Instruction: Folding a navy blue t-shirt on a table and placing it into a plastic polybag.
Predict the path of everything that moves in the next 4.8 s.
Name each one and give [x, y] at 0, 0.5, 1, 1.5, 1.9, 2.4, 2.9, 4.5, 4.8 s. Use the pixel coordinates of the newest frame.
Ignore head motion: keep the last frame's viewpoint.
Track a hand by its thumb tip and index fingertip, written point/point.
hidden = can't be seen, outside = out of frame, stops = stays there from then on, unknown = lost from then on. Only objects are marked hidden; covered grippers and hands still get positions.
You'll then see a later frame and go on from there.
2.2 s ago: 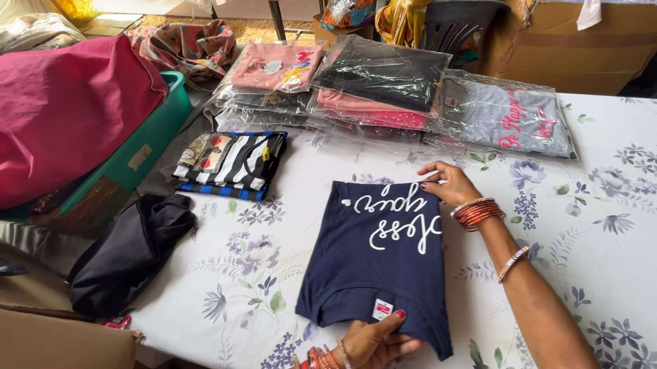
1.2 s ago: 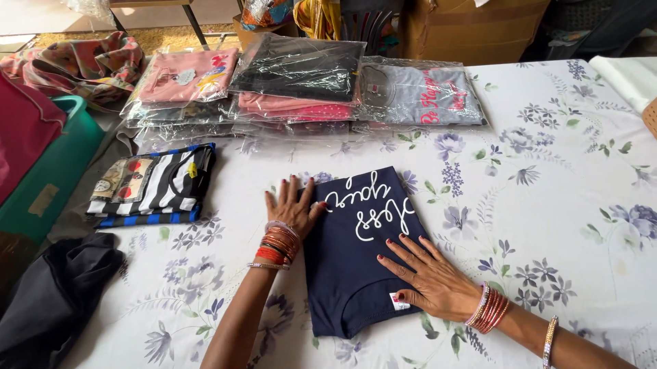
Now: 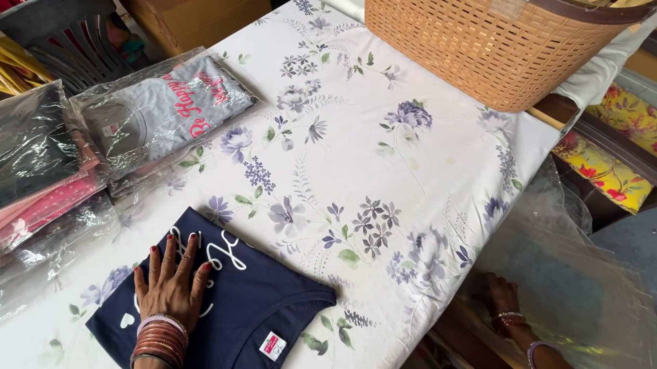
navy blue t-shirt with white lettering: [210, 297] [210, 297] [210, 297] [210, 297] [210, 297] [213, 317] [204, 312] hidden [141, 200]
clear plastic polybag: hidden [549, 272] [572, 182] [72, 331] outside outside outside outside outside
left hand: [208, 267]/[193, 237] [203, 267]/[190, 238] [205, 273]/[192, 240] outside/[46, 317] unknown
right hand: [477, 295]/[483, 274] [502, 279]/[504, 275] [575, 202]/[571, 179] [133, 357]/[142, 343] [78, 345]/[58, 315] [257, 318]/[257, 283] outside/[214, 316] unknown

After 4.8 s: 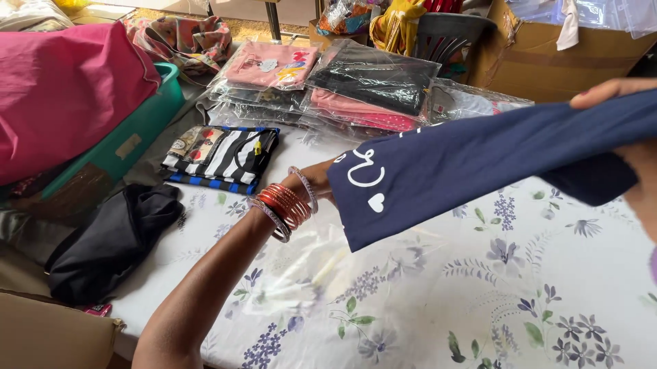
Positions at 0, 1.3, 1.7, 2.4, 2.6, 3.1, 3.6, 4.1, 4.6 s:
navy blue t-shirt with white lettering: [493, 159] [385, 233] [364, 224] [398, 250] [380, 241] [378, 234] [399, 250] [400, 244] [401, 249]
clear plastic polybag: [323, 251] [364, 208] [359, 215] [388, 237] [380, 236] [378, 232] [401, 251] stops
left hand: [357, 175]/[363, 177] [422, 236]/[419, 231] [437, 261]/[450, 233] [475, 306]/[488, 276] [468, 306]/[482, 274] [465, 299]/[472, 274] [361, 198]/[351, 182] [334, 199]/[329, 196] [333, 199]/[334, 194]
right hand: [586, 135]/[574, 117] [441, 285]/[419, 248] [427, 282]/[428, 269] [458, 298]/[468, 288] [428, 294]/[425, 262] [451, 274]/[429, 238] [456, 250]/[462, 227] [456, 280]/[468, 241] [403, 240]/[405, 204]

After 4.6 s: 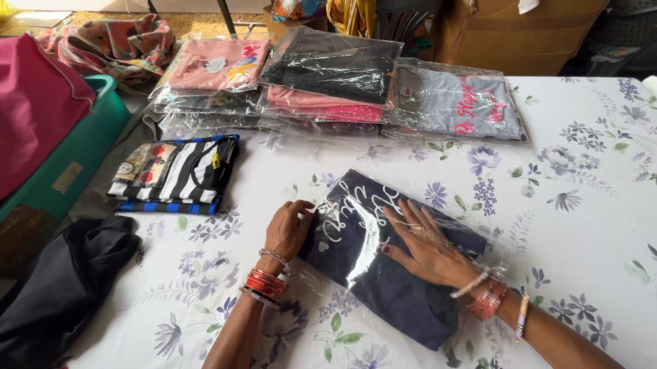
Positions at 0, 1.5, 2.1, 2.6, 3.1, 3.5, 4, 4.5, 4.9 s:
navy blue t-shirt with white lettering: [390, 254] [383, 251] [387, 254] [378, 237] [382, 239] [385, 239] [393, 248] stops
clear plastic polybag: [390, 258] [385, 255] [391, 257] [385, 243] [385, 246] [391, 247] [397, 256] stops
left hand: [310, 214]/[310, 209] [338, 225]/[333, 190] [333, 226]/[332, 199] [330, 201]/[329, 171] [356, 321]/[341, 348] [353, 315]/[349, 305] [345, 326]/[314, 284] [347, 342]/[340, 294] [348, 349]/[351, 317]
right hand: [390, 251]/[388, 211] [338, 239]/[330, 200] [433, 260]/[419, 229] [475, 254]/[483, 227] [480, 251]/[482, 256] [500, 288]/[498, 295] [498, 280]/[485, 257] [499, 303]/[485, 267] [510, 304]/[494, 275]

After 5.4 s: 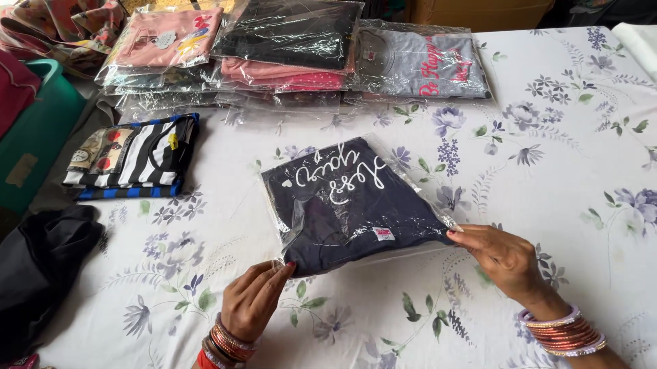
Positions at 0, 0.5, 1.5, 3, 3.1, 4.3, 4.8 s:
navy blue t-shirt with white lettering: [349, 208] [342, 213] [366, 208] [379, 225] [383, 228] [464, 106] [429, 59]
clear plastic polybag: [351, 210] [344, 215] [366, 208] [379, 225] [383, 228] [464, 106] [427, 59]
left hand: [285, 276]/[289, 259] [282, 302]/[296, 280] [430, 299]/[429, 287] [390, 301]/[400, 304] [383, 291]/[398, 295] [384, 86]/[389, 95] [374, 36]/[373, 46]
right hand: [462, 247]/[454, 232] [443, 266]/[439, 261] [411, 235]/[398, 201] [379, 151]/[373, 127] [377, 157]/[372, 139] [531, 121]/[541, 87] [480, 61]/[488, 41]

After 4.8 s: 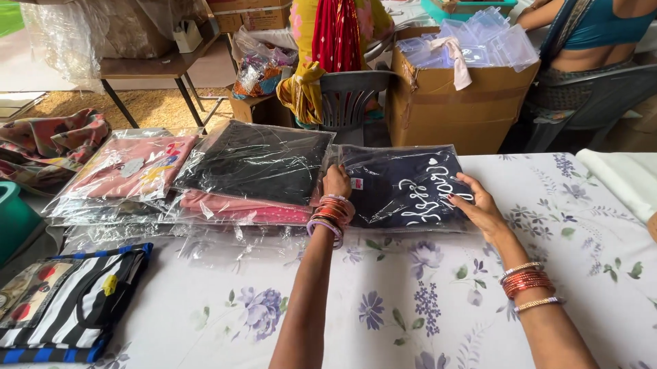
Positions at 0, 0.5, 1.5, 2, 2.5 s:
left hand: [344, 162]/[345, 170] [352, 165]/[340, 169] [333, 200]/[331, 175] [340, 201]/[338, 178] [334, 199]/[326, 179]
right hand: [451, 196]/[458, 174] [397, 194]/[399, 169] [346, 198]/[347, 171] [338, 206]/[340, 173] [332, 208]/[335, 178]

